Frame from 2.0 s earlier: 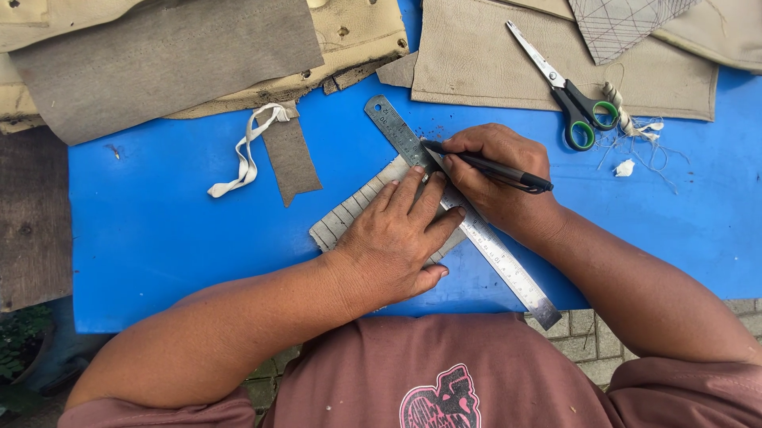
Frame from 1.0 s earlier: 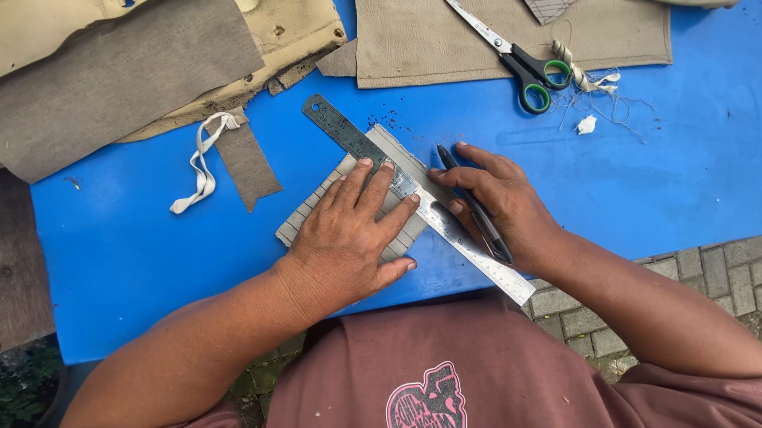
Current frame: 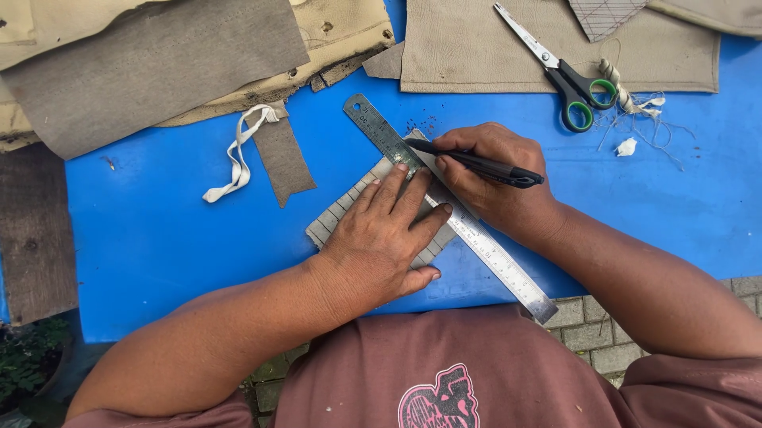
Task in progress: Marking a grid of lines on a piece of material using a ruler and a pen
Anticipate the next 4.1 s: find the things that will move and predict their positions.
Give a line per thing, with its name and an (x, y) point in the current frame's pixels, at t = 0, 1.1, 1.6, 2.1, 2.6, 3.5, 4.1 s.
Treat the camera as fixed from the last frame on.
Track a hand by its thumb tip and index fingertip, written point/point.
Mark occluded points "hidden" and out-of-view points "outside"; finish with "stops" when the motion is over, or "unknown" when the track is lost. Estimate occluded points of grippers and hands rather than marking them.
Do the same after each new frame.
steel ruler: (450, 208) (452, 208) (444, 214) (436, 209) stops
black pen: (475, 162) (569, 232) (521, 219) (500, 222) (502, 218) (493, 190) (453, 181)
left hand: (433, 277)/(448, 207) (433, 278)/(449, 207) (428, 288)/(440, 211) (424, 289)/(433, 208) (413, 290)/(433, 210) (417, 299)/(431, 212) (418, 299)/(430, 211)
right hand: (446, 156)/(438, 145) (537, 231)/(528, 204) (491, 224)/(482, 193) (464, 206)/(472, 188) (464, 206)/(472, 186) (446, 179)/(455, 169) (415, 176)/(421, 163)

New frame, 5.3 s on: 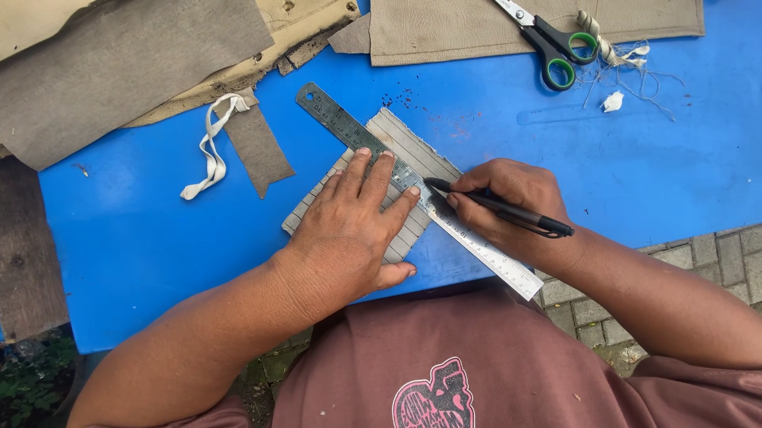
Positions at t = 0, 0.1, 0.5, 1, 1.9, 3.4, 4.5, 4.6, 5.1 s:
steel ruler: (419, 191) (418, 192) (422, 193) (415, 193) (413, 192) (412, 193) (411, 237) (412, 240) (431, 199)
black pen: (499, 207) (508, 215) (501, 201) (477, 185) (481, 179) (500, 214) (484, 181) (481, 184) (552, 242)
grey fabric piece with ruled lines: (375, 194) (375, 194) (376, 195) (375, 193) (375, 191) (375, 195) (383, 210) (385, 211) (443, 171)
left hand: (409, 274)/(415, 189) (409, 276)/(414, 190) (415, 273)/(417, 188) (408, 278)/(410, 192) (399, 280)/(410, 193) (401, 286)/(409, 193) (358, 235)/(374, 225) (361, 232)/(374, 226) (403, 172)/(423, 186)
right hand: (453, 200)/(460, 190) (460, 206)/(467, 198) (462, 193)/(454, 176) (459, 167)/(444, 161) (462, 165)/(446, 154) (455, 209)/(457, 198) (469, 162)/(456, 161) (470, 162)/(456, 162) (499, 247)/(505, 216)

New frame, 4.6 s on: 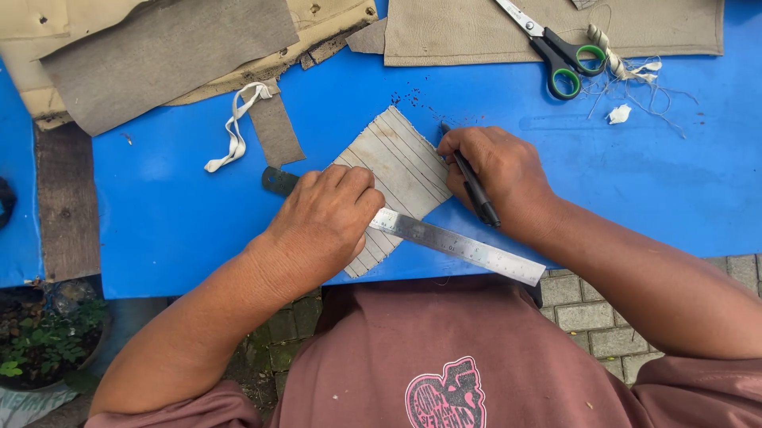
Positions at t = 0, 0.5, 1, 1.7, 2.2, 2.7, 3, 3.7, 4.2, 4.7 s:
steel ruler: (402, 226) (417, 184) (446, 147) (438, 140) (436, 144) (435, 143) (439, 143) (449, 154) stops
black pen: (469, 176) (526, 232) (511, 215) (511, 208) (511, 215) (512, 212) (510, 209) (517, 126) (474, 118) (604, 191)
grey fabric piece with ruled lines: (376, 193) (433, 161) stops
left hand: (356, 214)/(367, 209) (395, 157)/(414, 174) (424, 94)/(446, 77) (410, 157)/(427, 127) (407, 161)/(423, 132) (412, 168)/(432, 132) (414, 176)/(432, 131) (417, 176)/(436, 139) (415, 177)/(436, 131) (420, 179)/(438, 137)
right hand: (461, 155)/(446, 152) (476, 234)/(482, 204) (484, 196)/(486, 182) (487, 192)/(486, 176) (484, 195)/(482, 186) (485, 195)/(483, 184) (485, 189)/(481, 181) (468, 124)/(470, 115) (434, 118)/(435, 107) (544, 184)/(540, 177)

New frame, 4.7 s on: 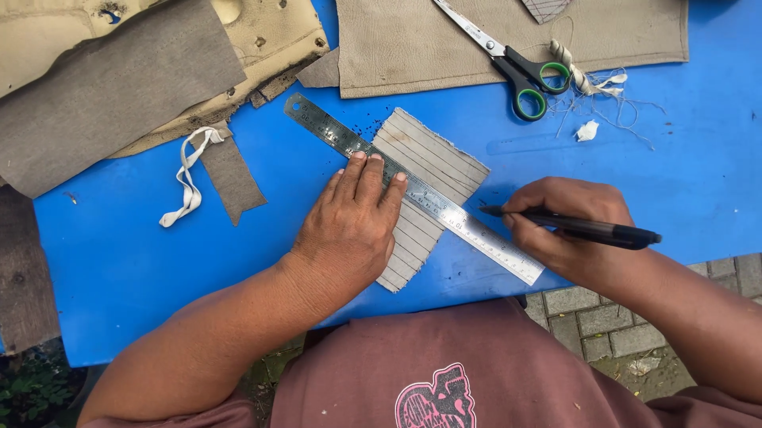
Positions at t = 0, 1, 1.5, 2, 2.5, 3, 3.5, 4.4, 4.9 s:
steel ruler: (413, 190) (388, 211) (397, 176) (399, 177) (396, 178) (406, 187) (406, 186) (411, 194) (392, 215)
black pen: (571, 226) (488, 266) (477, 253) (479, 254) (492, 245) (467, 155) (438, 157) (501, 174) (482, 151)
left hand: (388, 217)/(402, 174) (354, 196)/(359, 200) (368, 238)/(380, 199) (388, 247)/(383, 184) (398, 253)/(393, 185) (401, 258)/(394, 184) (400, 256)/(393, 182) (377, 203)/(390, 166) (339, 214)/(347, 210)
right hand: (512, 219)/(508, 211) (447, 246)/(442, 241) (454, 225)/(445, 223) (453, 227)/(443, 222) (451, 225)/(448, 214) (421, 145)/(429, 138) (395, 148)/(403, 142) (465, 170)/(464, 142) (455, 157)/(453, 132)

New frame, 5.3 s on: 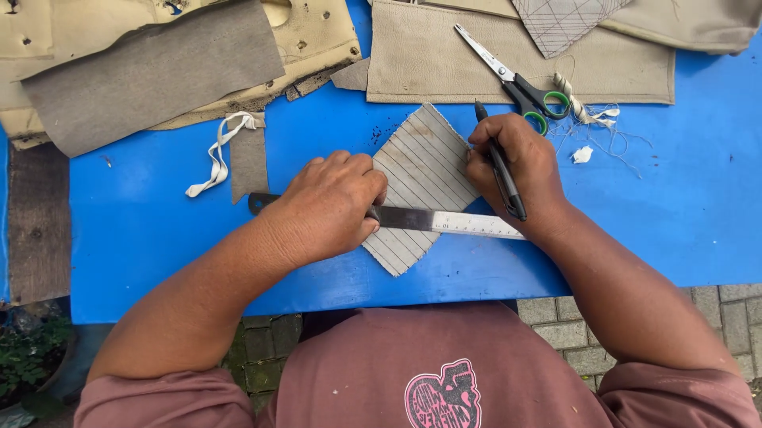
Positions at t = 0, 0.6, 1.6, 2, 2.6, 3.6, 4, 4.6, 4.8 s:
steel ruler: (395, 218) (330, 100) (412, 132) (396, 165) (403, 166) (411, 172) (412, 171) (419, 180) (421, 182)
black pen: (500, 162) (546, 166) (519, 215) (495, 238) (493, 238) (494, 249) (494, 249) (530, 219) (489, 145)
grey fabric piece with ruled lines: (414, 189) (443, 140) (410, 182) (398, 197) (395, 205) stops
left hand: (371, 224)/(370, 204) (320, 129)/(329, 110) (400, 237)/(404, 188) (392, 249)/(377, 215) (403, 245)/(387, 174) (406, 244)/(396, 168) (405, 244)/(395, 169) (411, 258)/(404, 172) (417, 260)/(407, 173)
right hand: (482, 149)/(478, 140) (509, 173)/(513, 156) (485, 204)/(485, 182) (471, 227)/(468, 208) (469, 225)/(470, 212) (474, 233)/(471, 223) (473, 238)/(471, 227) (485, 198)/(479, 182) (443, 140)/(446, 137)

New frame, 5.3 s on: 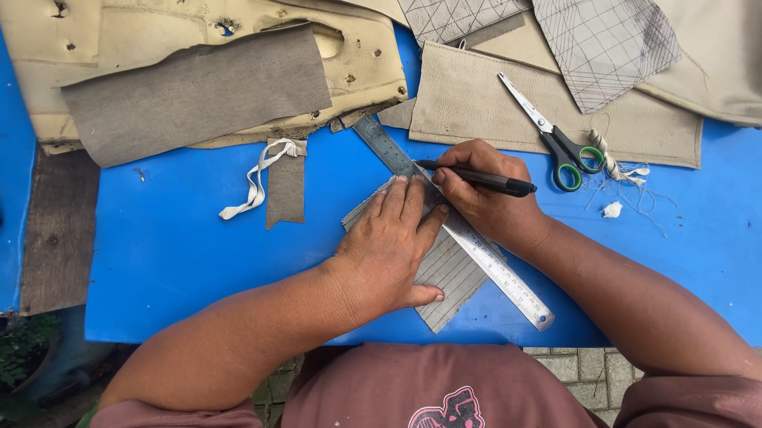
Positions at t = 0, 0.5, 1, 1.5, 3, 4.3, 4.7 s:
black pen: (476, 177) (499, 203) (592, 295) (535, 303) (528, 321) (541, 200) (477, 188)
left hand: (441, 297)/(440, 210) (440, 295)/(439, 209) (440, 296)/(439, 210) (432, 298)/(451, 194) (432, 298)/(446, 217) stops
right hand: (443, 166)/(443, 159) (461, 191)/(464, 190) (546, 273)/(547, 274) (508, 287)/(516, 274) (502, 299)/(505, 291) (499, 191)/(504, 184) (444, 185)/(444, 177)

